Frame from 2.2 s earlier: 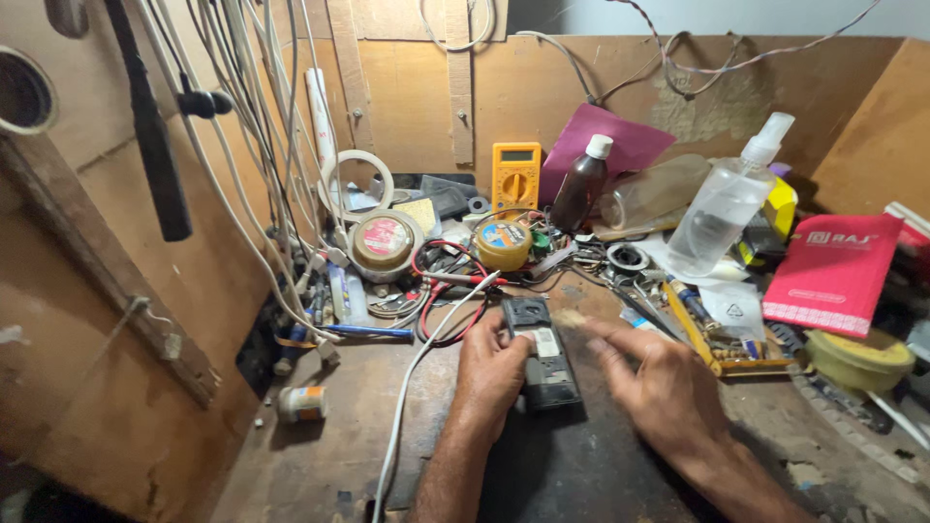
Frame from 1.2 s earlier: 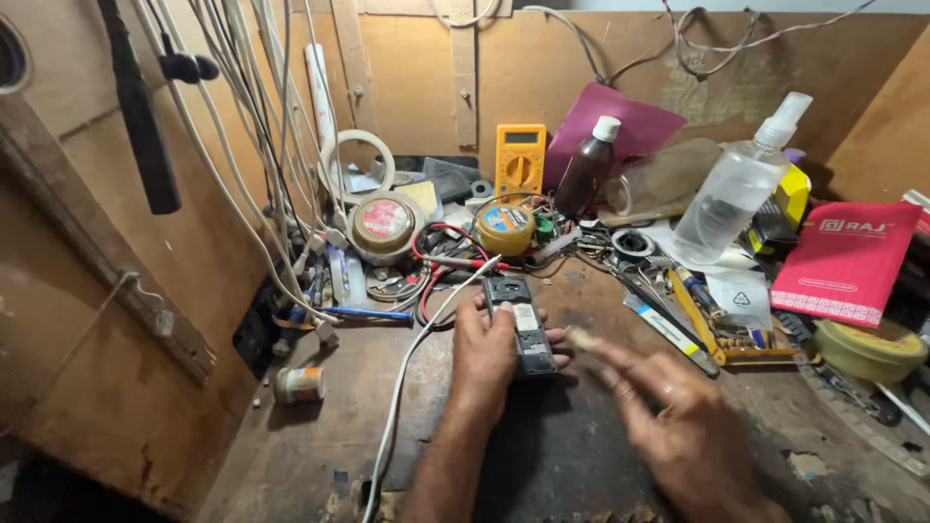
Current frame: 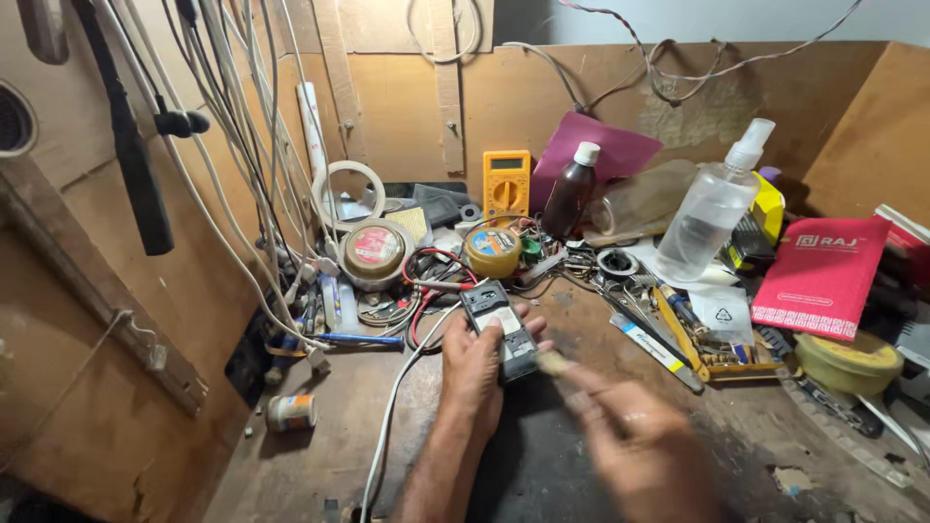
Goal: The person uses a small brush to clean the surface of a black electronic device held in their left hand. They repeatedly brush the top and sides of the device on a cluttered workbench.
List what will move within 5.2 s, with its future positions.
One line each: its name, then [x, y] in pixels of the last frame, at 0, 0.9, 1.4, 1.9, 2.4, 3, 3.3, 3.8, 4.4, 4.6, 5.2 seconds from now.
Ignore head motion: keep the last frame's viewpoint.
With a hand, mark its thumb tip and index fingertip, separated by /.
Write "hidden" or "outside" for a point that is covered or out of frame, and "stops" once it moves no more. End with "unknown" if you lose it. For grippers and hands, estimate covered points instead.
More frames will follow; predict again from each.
black mobile phone with open back: [503, 330] [507, 328] [509, 331] [513, 319] [509, 326] [507, 331] [514, 329] [510, 332] [519, 344] [513, 342] [512, 338]
small green-handled brush: [597, 404] [578, 393] [586, 395] [567, 380] [553, 414] [630, 418] [556, 404] [548, 398] [569, 363] [587, 359] [572, 397]
left hand: [496, 319]/[499, 301] [466, 301]/[503, 298] [470, 304]/[497, 291] [480, 292]/[507, 281] [473, 295]/[493, 277] [472, 301]/[497, 287] [476, 304]/[507, 295] [480, 309]/[507, 299] [478, 307]/[504, 293] [484, 310]/[505, 299] [476, 310]/[507, 300]
right hand: [583, 407]/[578, 369] [565, 397]/[553, 362] [573, 413]/[558, 373] [560, 392]/[539, 353] [545, 418]/[525, 374] [614, 430]/[598, 392] [543, 410]/[527, 368] [537, 390]/[515, 340] [544, 365]/[533, 331] [563, 358]/[555, 323] [564, 402]/[539, 356]

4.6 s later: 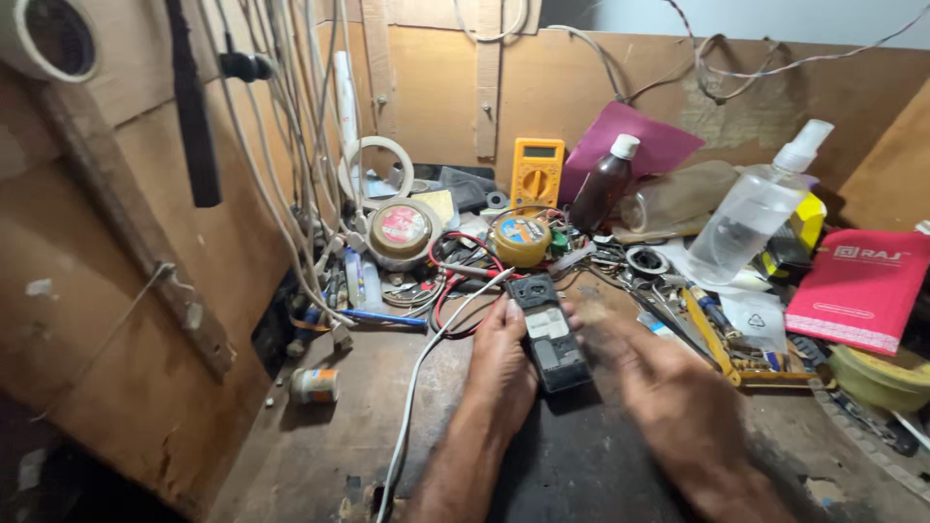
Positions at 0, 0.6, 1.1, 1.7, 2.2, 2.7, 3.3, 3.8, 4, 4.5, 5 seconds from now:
black mobile phone with open back: [549, 333] [548, 329] [562, 337] [571, 349] [572, 343] [571, 341] [566, 332] [564, 329] [564, 340] [581, 338] [569, 347]
small green-handled brush: [632, 356] [610, 394] [642, 332] [633, 305] [616, 307] [635, 363] [653, 394] [630, 387] [638, 391] [646, 424] [645, 442]
left hand: [521, 298]/[543, 289] [512, 297]/[544, 290] [553, 314]/[554, 291] [563, 328]/[559, 287] [563, 322]/[561, 290] [557, 318]/[555, 290] [554, 310]/[552, 285] [553, 307]/[561, 296] [556, 312]/[563, 305] [586, 359]/[580, 299] [573, 361]/[573, 311]
right hand: [607, 352]/[599, 317] [602, 397]/[579, 349] [612, 330]/[600, 298] [604, 308]/[598, 288] [596, 311]/[588, 279] [615, 356]/[609, 321] [635, 410]/[629, 365] [613, 392]/[609, 347] [618, 380]/[612, 347] [628, 426]/[619, 383] [624, 437]/[615, 397]

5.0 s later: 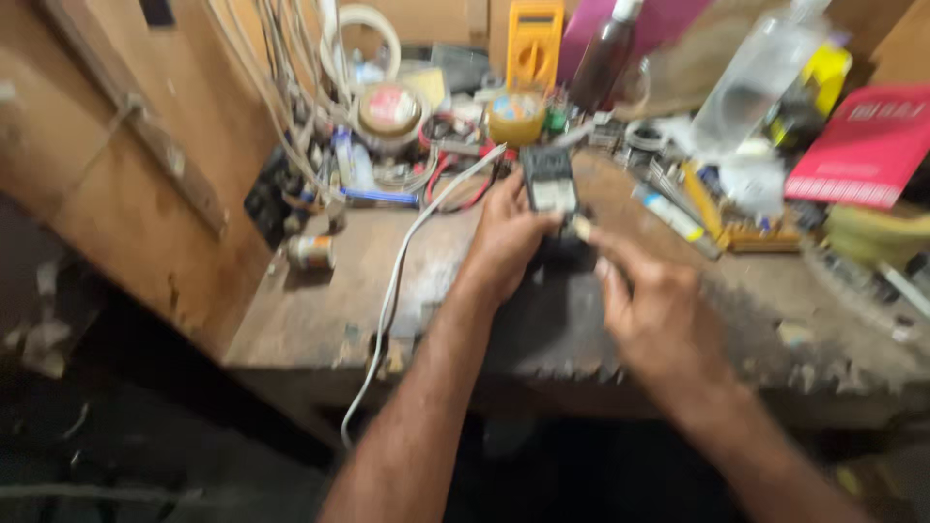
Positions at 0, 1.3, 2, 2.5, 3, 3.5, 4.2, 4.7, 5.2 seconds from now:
black mobile phone with open back: [555, 200] [551, 195] [551, 182] [544, 175] [550, 181] [550, 187] [550, 189] [543, 185] [541, 188]
small green-handled brush: [620, 269] [616, 247] [604, 239] [599, 227] [626, 218] [619, 232] [606, 237] [622, 234] [628, 231]
left hand: [558, 214]/[560, 165] [555, 205]/[552, 181] [554, 191]/[555, 163] [550, 184]/[550, 159] [551, 187]/[548, 164] [550, 187]/[547, 165] [550, 194]/[545, 170] [541, 185]/[537, 165] [538, 184]/[539, 165]
right hand: [599, 264]/[594, 232] [585, 251]/[583, 220] [592, 237]/[585, 210] [584, 231]/[576, 198] [603, 219]/[593, 184] [599, 231]/[599, 202] [584, 233]/[570, 195] [598, 233]/[589, 194] [601, 221]/[595, 180]

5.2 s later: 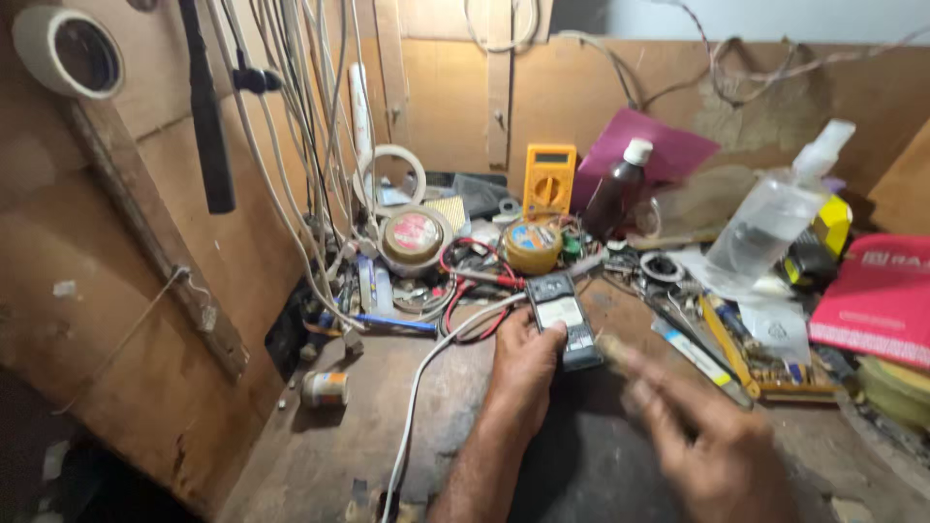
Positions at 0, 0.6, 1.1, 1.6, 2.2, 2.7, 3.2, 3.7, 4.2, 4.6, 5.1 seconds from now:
black mobile phone with open back: [562, 321] [574, 319] [598, 322] [601, 335] [606, 337] [602, 337] [586, 311] [591, 320] [589, 329] [586, 333] [575, 321]
small green-handled brush: [661, 395] [654, 384] [685, 334] [663, 309] [634, 331] [689, 351] [675, 341] [684, 343] [684, 348] [696, 357] [808, 369]
left hand: [560, 319]/[560, 297] [575, 318]/[577, 282] [595, 343]/[612, 311] [593, 345]/[594, 298] [596, 338]/[602, 308] [593, 337]/[600, 299] [566, 297]/[590, 281] [574, 315]/[597, 294] [563, 312]/[598, 309] [561, 317]/[601, 317] [579, 323]/[569, 307]
right hand: [632, 380]/[624, 337] [629, 374]/[621, 331] [669, 336]/[665, 311] [642, 311]/[639, 284] [623, 322]/[603, 280] [672, 346]/[673, 323] [663, 349]/[667, 318] [670, 351]/[674, 319] [670, 347]/[679, 327] [683, 363]/[699, 338] [769, 347]/[798, 328]

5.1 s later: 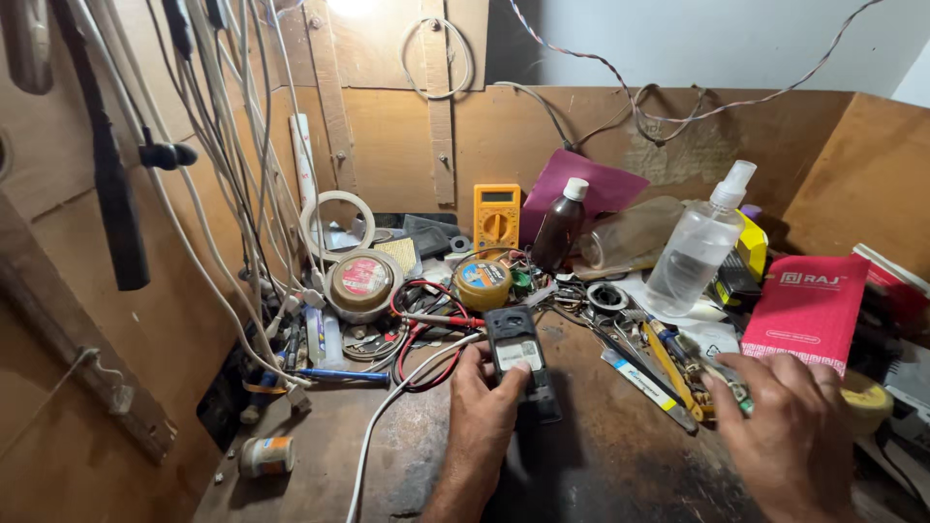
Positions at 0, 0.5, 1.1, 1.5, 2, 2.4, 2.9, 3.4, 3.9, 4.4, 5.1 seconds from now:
black mobile phone with open back: [522, 365] [537, 380] [542, 358] [540, 366] [535, 378] [528, 387] [498, 381] [501, 382] stops
small green-handled brush: [737, 391] [766, 430] [766, 430] [766, 430] [746, 414] [748, 392] [576, 393] [556, 414] [562, 414] [578, 416] [569, 397]
black tweezers: [636, 362] [636, 362] [633, 355] [623, 358] [618, 371] stops
left hand: [524, 366]/[515, 350] [528, 372]/[503, 326] [470, 315]/[510, 312] [525, 335]/[506, 324] [512, 380]/[485, 340] [543, 412]/[525, 355] [525, 396]/[488, 358] [522, 388]/[487, 354] [525, 395]/[493, 366] stops
right hand: [700, 373]/[722, 353] [632, 383]/[653, 369] [627, 379]/[657, 361] [623, 381]/[644, 358] [709, 392]/[732, 387] [731, 388]/[750, 383] [565, 390]/[552, 351] [554, 408]/[534, 359] [555, 403]/[540, 363] [569, 411]/[555, 367] [561, 403]/[545, 358]

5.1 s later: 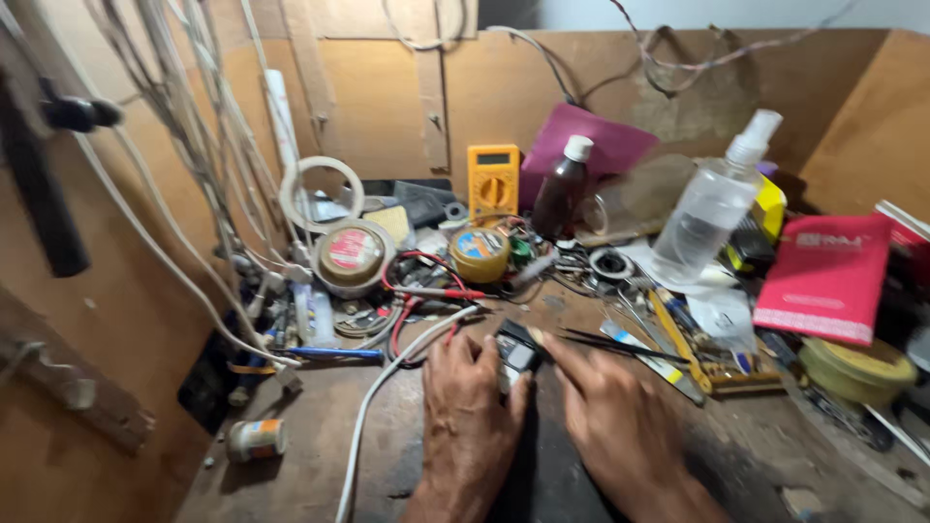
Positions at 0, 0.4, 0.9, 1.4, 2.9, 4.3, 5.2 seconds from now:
small green-handled brush: [574, 375] [581, 373] [587, 356] [545, 365] [586, 380] [595, 374] [566, 350]
left hand: [527, 379]/[490, 336] [525, 381]/[487, 343] [523, 378]/[488, 341] [523, 388]/[463, 293] [526, 382]/[461, 312] [527, 378]/[464, 310] [522, 386]/[471, 309]
right hand: [565, 379]/[547, 332] [560, 385]/[540, 336] [566, 359]/[556, 336] [534, 360]/[516, 323] [575, 390]/[556, 340] [578, 392]/[556, 342] [546, 354]/[533, 325]

